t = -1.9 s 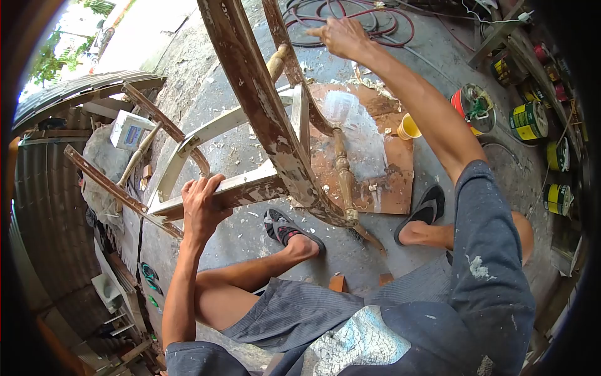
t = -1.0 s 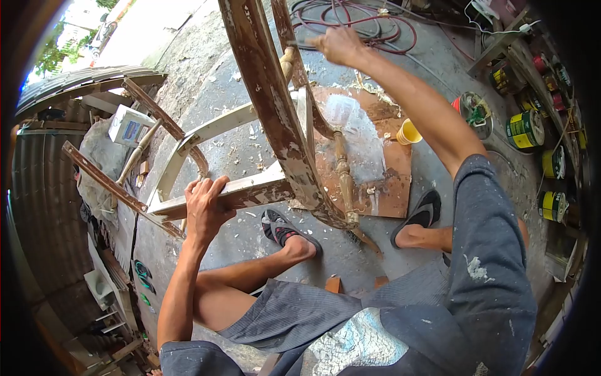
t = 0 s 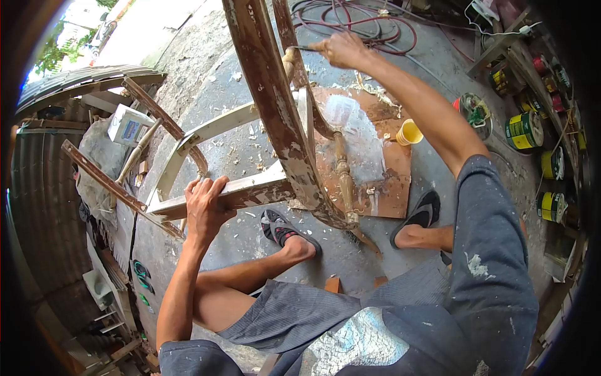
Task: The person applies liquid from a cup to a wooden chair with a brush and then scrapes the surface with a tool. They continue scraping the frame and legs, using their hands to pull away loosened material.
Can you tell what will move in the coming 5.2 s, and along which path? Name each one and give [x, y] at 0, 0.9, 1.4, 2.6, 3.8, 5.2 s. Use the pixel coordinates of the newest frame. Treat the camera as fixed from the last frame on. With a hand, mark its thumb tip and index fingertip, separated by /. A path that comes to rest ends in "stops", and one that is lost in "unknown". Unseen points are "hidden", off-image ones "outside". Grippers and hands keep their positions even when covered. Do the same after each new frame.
wooden chair frame: [249, 150] [249, 149] [235, 155] [213, 168] [215, 159] [222, 153]
metal scraper with dark handle: [307, 48] [319, 49] [322, 45] [288, 26] [299, 34] [292, 34]
left hand: [232, 210]/[226, 180] [232, 212]/[225, 182] [232, 210]/[227, 180] [231, 208]/[226, 179] [228, 203]/[228, 185] [234, 230]/[256, 207]
right hand: [324, 46]/[309, 46] [340, 43]/[323, 44] [344, 47]/[332, 46] [304, 17]/[289, 22] [306, 25]/[298, 27] [307, 20]/[295, 30]

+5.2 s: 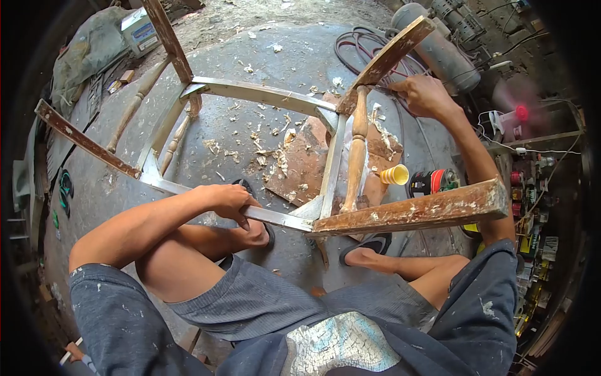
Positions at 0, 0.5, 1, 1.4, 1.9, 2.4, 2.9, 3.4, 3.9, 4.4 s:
wooden chair frame: [252, 146] [251, 145] [252, 149] [250, 150] [233, 150] [223, 155] [222, 159] [223, 159] [221, 162] [220, 165]
metal scraper with dark handle: [387, 89] [384, 83] [392, 88] [392, 90] [388, 119] [386, 103] [378, 98] [379, 106] [398, 103] [397, 100]
left hand: [242, 229]/[266, 213] [242, 233]/[266, 214] [240, 234]/[264, 214] [239, 234]/[263, 214] [237, 232]/[258, 214] [237, 234]/[248, 220] [236, 233]/[252, 217] [236, 233]/[248, 219] [236, 234]/[251, 218] [239, 229]/[247, 213]
right hand: [409, 94]/[390, 86] [407, 85]/[387, 82] [407, 107]/[391, 91] [403, 117]/[386, 93] [393, 138]/[384, 118] [401, 124]/[392, 103] [392, 110]/[384, 90] [391, 122]/[383, 100] [405, 117]/[402, 98] [406, 117]/[404, 97]

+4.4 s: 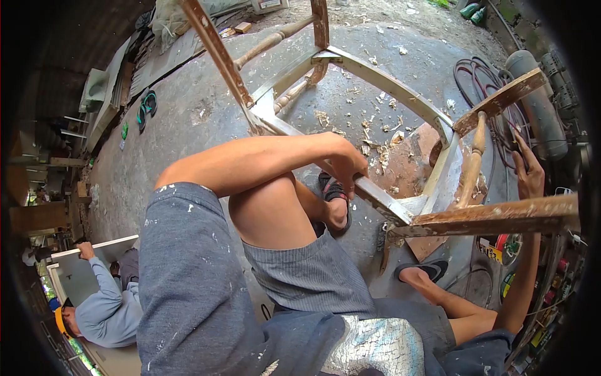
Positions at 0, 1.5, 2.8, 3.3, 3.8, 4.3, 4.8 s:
wooden chair frame: [355, 132] [356, 84] [370, 88] [405, 106] [432, 112] stops
metal scraper with dark handle: [514, 135] [329, 1] outside hidden [536, 209] [544, 209] [539, 221]
left hand: [349, 198]/[359, 188] [397, 129]/[416, 124] [392, 145]/[414, 120] [393, 144]/[416, 119] [392, 142]/[408, 125] [396, 147]/[412, 131] [392, 149]/[412, 128]
right hand: [517, 152]/[519, 135] [347, 4]/[325, 4] outside unknown

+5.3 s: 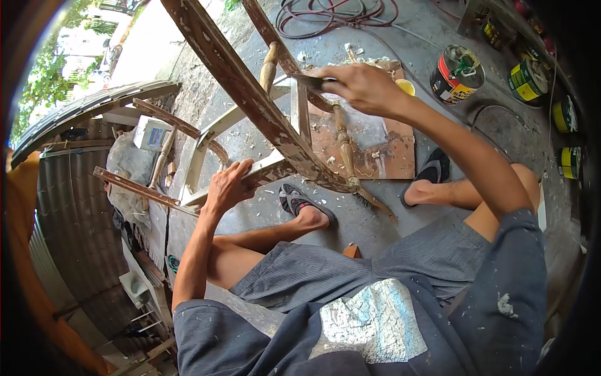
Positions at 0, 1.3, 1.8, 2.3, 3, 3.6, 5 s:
metal scraper with dark handle: [313, 82] [288, 77] [277, 85] [276, 84] [266, 77] [287, 61] [286, 62]
left hand: [253, 188]/[250, 164] [255, 191]/[256, 163] [256, 191]/[257, 162] [256, 193]/[257, 164] [256, 193]/[258, 165] [257, 192]/[258, 163] [258, 190]/[260, 157]
right hand: [333, 82]/[325, 83] [302, 80]/[301, 80] [294, 86]/[298, 83] [288, 73]/[297, 73] [282, 67]/[290, 67] [301, 60]/[295, 59] [299, 70]/[296, 68]

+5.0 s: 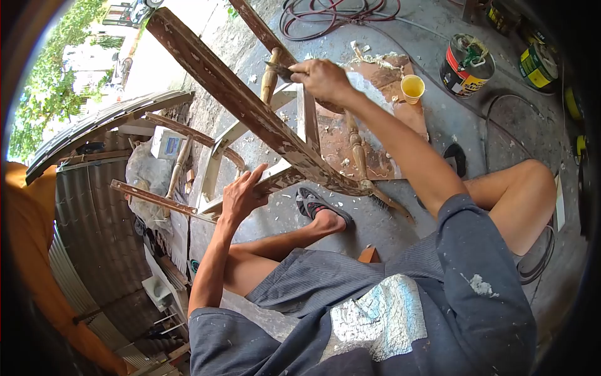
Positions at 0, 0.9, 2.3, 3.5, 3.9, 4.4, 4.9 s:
metal scraper with dark handle: [283, 71] [279, 106] [280, 70] [267, 78] [354, 90] [322, 118] [336, 153]
right hand: [295, 78]/[293, 77] [289, 117]/[288, 105] [296, 69]/[293, 67] [281, 72]/[282, 66] [365, 103]/[356, 97] [328, 127]/[326, 117] [347, 166]/[339, 151]

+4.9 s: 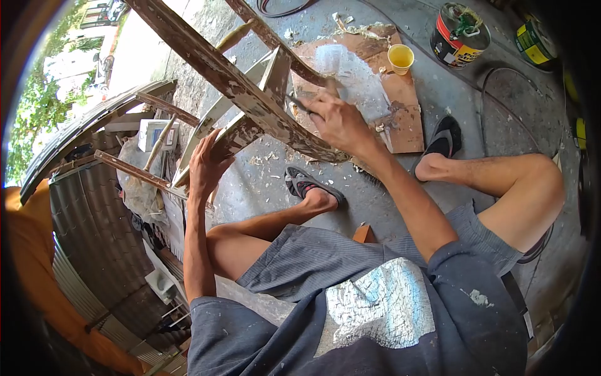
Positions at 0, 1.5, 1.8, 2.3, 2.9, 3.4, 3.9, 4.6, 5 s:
wooden chair frame: [235, 108] [228, 120] [223, 135] [216, 144] [213, 152] [214, 149] [211, 150] [212, 145] [211, 144]
metal scraper with dark handle: [300, 103] [292, 79] [208, 72] [215, 82] [250, 130] [249, 144] [250, 131] stops
left hand: [231, 159]/[219, 129] [230, 161]/[219, 130] [231, 161]/[218, 128] [232, 159]/[217, 128] [233, 157]/[211, 131] [229, 159]/[210, 128] stops
right hand: [315, 116]/[305, 101] [302, 93]/[294, 79] [247, 75]/[233, 61] [246, 79]/[231, 72] [272, 149]/[254, 128] [275, 141]/[244, 151] [277, 127]/[248, 140] [273, 132]/[247, 139] [271, 132]/[244, 137]

